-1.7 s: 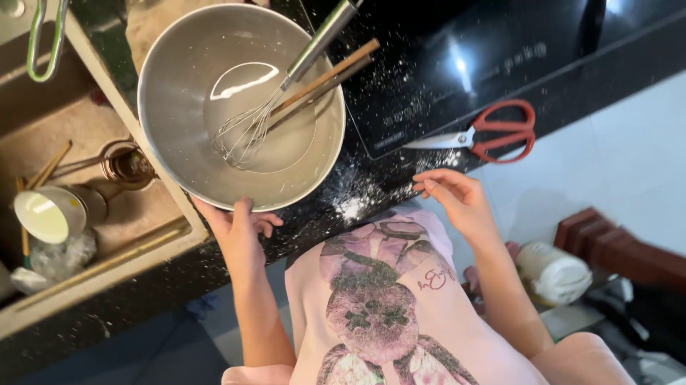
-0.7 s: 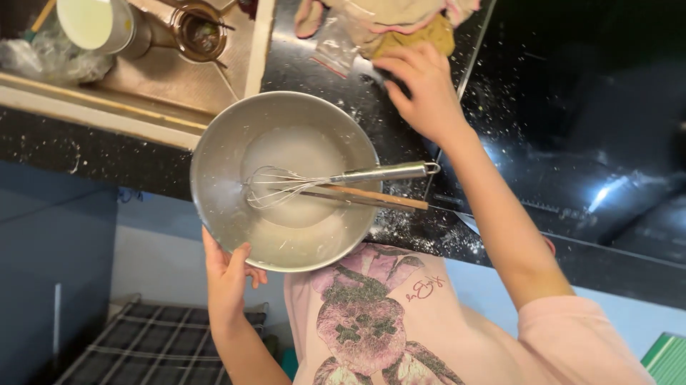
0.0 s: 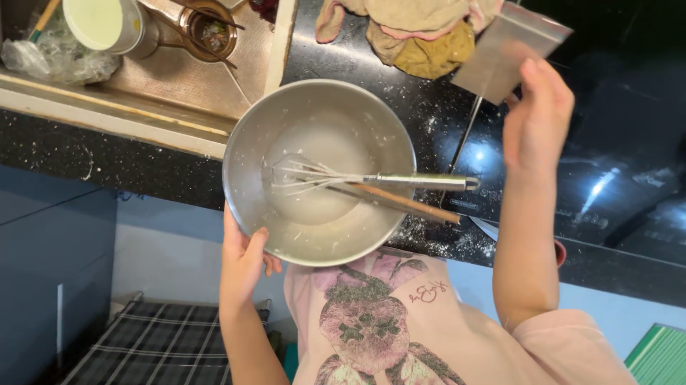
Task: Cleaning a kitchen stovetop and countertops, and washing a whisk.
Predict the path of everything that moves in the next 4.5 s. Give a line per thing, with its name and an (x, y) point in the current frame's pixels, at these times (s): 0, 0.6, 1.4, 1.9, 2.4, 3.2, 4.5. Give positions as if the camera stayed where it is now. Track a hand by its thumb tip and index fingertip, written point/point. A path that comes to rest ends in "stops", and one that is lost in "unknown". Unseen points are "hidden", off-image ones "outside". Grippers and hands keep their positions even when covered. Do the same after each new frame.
steel mixing bowl with whisk and chopsticks: (319, 172) (395, 178) (257, 257) hidden hidden hidden (419, 249)
small clear zip bag: (510, 53) (617, 240) (226, 347) outside outside hidden hidden
left hand: (263, 232)/(234, 187) (318, 212)/(284, 170) (162, 355)/(150, 328) outside outside (3, 328)/(7, 310) (351, 223)/(330, 176)
right hand: (525, 68)/(519, 52) (634, 254)/(653, 225) (267, 337)/(260, 312) (72, 371)/(67, 367) outside (83, 285)/(88, 278) (406, 311)/(403, 301)

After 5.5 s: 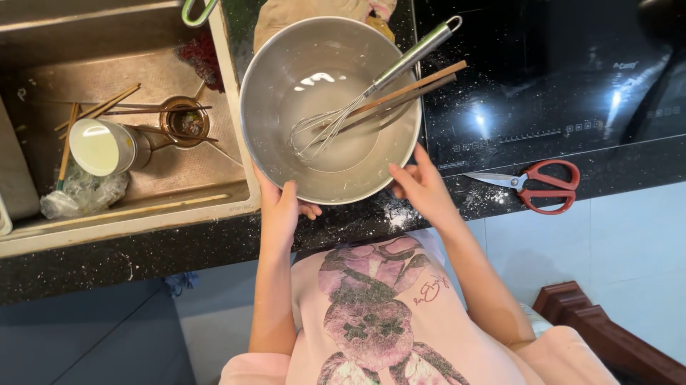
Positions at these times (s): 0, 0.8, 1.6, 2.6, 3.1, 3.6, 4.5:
steel mixing bowl with whisk and chopsticks: (330, 110) (297, 136) (283, 150) (320, 135) (323, 121) (312, 121) (301, 112)
beige cloth with pink trim: (311, 11) (311, 11) (337, 10) (534, 96) (450, 152) (481, 55) (460, 127)
left hand: (291, 182)/(261, 149) (267, 208)/(238, 179) (255, 223)/(224, 194) (281, 206)/(255, 175) (283, 195)/(253, 161) (275, 197)/(249, 165) (265, 176)/(241, 147)
right hand: (393, 168)/(404, 137) (414, 149)/(405, 129) outside (527, 103)/(548, 77) (447, 172)/(429, 158) (485, 14)/(485, 24) (463, 155)/(447, 142)

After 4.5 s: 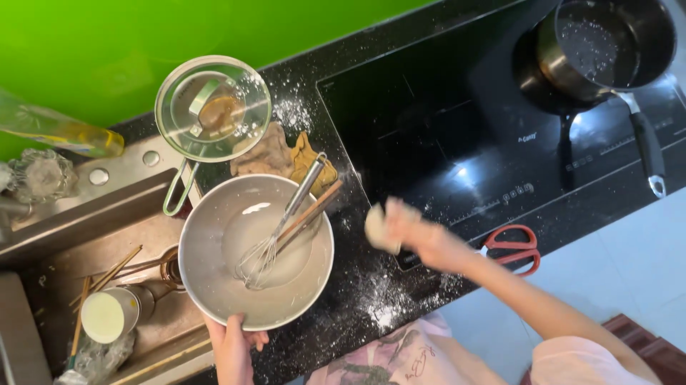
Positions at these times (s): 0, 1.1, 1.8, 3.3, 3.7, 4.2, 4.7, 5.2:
steel mixing bowl with whisk and chopsticks: (256, 251) (272, 275) stops
beige cloth with pink trim: (388, 227) (478, 304) (621, 295) (568, 178) (424, 296) (612, 236) (469, 297) (419, 308)
red-handled scissors: (498, 251) (498, 251) (471, 275) (458, 329) (454, 336) (492, 322) (467, 330) (446, 347)
left hand: (242, 315)/(217, 292) (244, 379)/(224, 363) (511, 300)/(537, 247) (490, 359)/(471, 295) (483, 368)/(462, 301) (515, 360)/(509, 285) (494, 370)/(479, 295) (468, 380)/(457, 311)
right hand: (412, 239)/(392, 233) (494, 311)/(493, 294) (646, 300)/(635, 282) (551, 184)/(547, 168) (435, 287)/(421, 278) (596, 253)/(592, 233) (438, 332)/(442, 301) (401, 328)/(398, 308)

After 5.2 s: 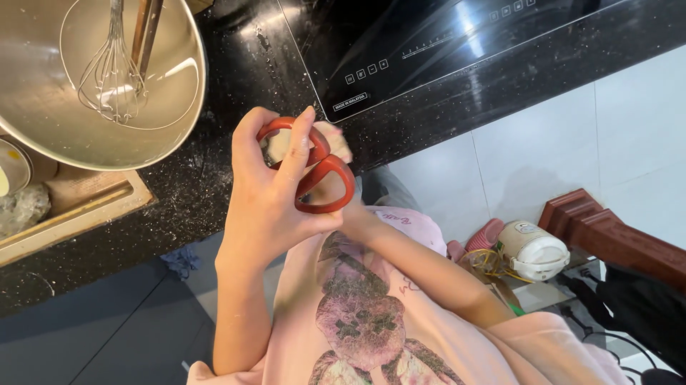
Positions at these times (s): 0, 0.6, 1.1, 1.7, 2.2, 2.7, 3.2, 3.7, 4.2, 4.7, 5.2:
beige cloth with pink trim: (316, 144) (380, 124) (339, 162) (344, 169) (356, 152) (487, 38) (352, 116) (337, 130) (313, 142) (149, 162) (135, 206)
red-handled scissors: (311, 168) (510, 117) (486, 117) (473, 115) (485, 75) (485, 75) (485, 75) (485, 75) (485, 75) hidden hidden
left hand: (335, 206)/(312, 113) (493, 176)/(564, 56) (506, 145)/(554, 73) (495, 142)/(531, 75) (548, 168)/(613, 78) (516, 181)/(534, 140) (205, 235)/(177, 221) (141, 289)/(127, 268) (52, 339)/(66, 287) outside outside
right hand: (292, 165)/(289, 142) (398, 162)/(401, 138) (348, 197)/(333, 181) (358, 212)/(342, 184) (390, 167)/(369, 160) (488, 47)/(476, 28) (352, 149)/(331, 128) (326, 155)/(310, 132) (302, 168)/(287, 135) (152, 189)/(122, 164) (140, 204)/(142, 185)

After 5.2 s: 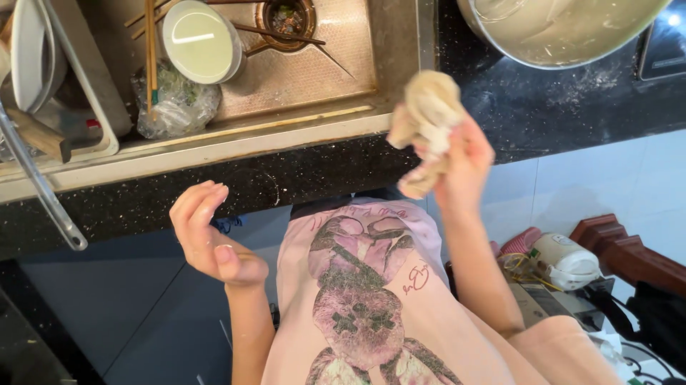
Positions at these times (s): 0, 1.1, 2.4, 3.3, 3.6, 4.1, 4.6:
beige cloth with pink trim: (428, 128) (396, 81) (534, 150) (271, 184) (293, 173) (164, 216) (452, 158)
left hand: (220, 241)/(221, 191) (364, 206)/(347, 158) (373, 177)/(359, 153) (175, 255)/(170, 230) (121, 300)/(115, 275) (96, 319)/(82, 294) (316, 150)/(285, 109)
right hand: (455, 125)/(447, 106) (415, 101)/(407, 77) (539, 169)/(544, 150) (298, 192)/(281, 180) (316, 184)/(303, 171) (196, 230)/(168, 226) (464, 169)/(464, 150)

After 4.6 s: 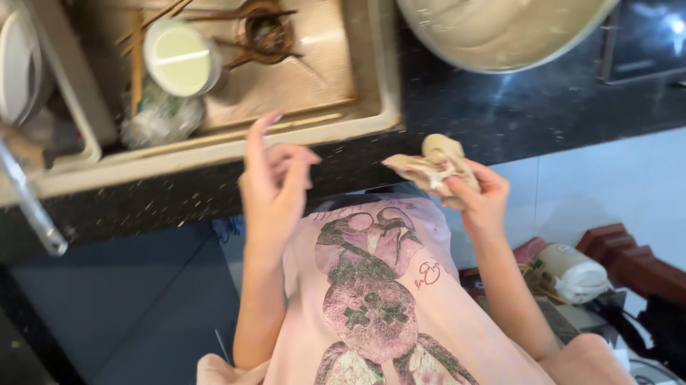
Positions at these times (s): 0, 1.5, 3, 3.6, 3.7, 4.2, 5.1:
steel mixing bowl with whisk and chopsticks: (506, 27) (418, 123) (380, 145) (474, 81) (484, 77) (566, 51) (551, 85)
beige cloth with pink trim: (437, 168) outside (530, 32) outside outside outside outside
left hand: (301, 151)/(274, 112) (407, 192)/(358, 159) (364, 217)/(318, 182) (424, 149)/(384, 107) (431, 144)/(392, 99) (498, 103)/(461, 55) outside
right hand: (448, 179)/(450, 160) outside (546, 48)/(528, 39) outside outside outside outside

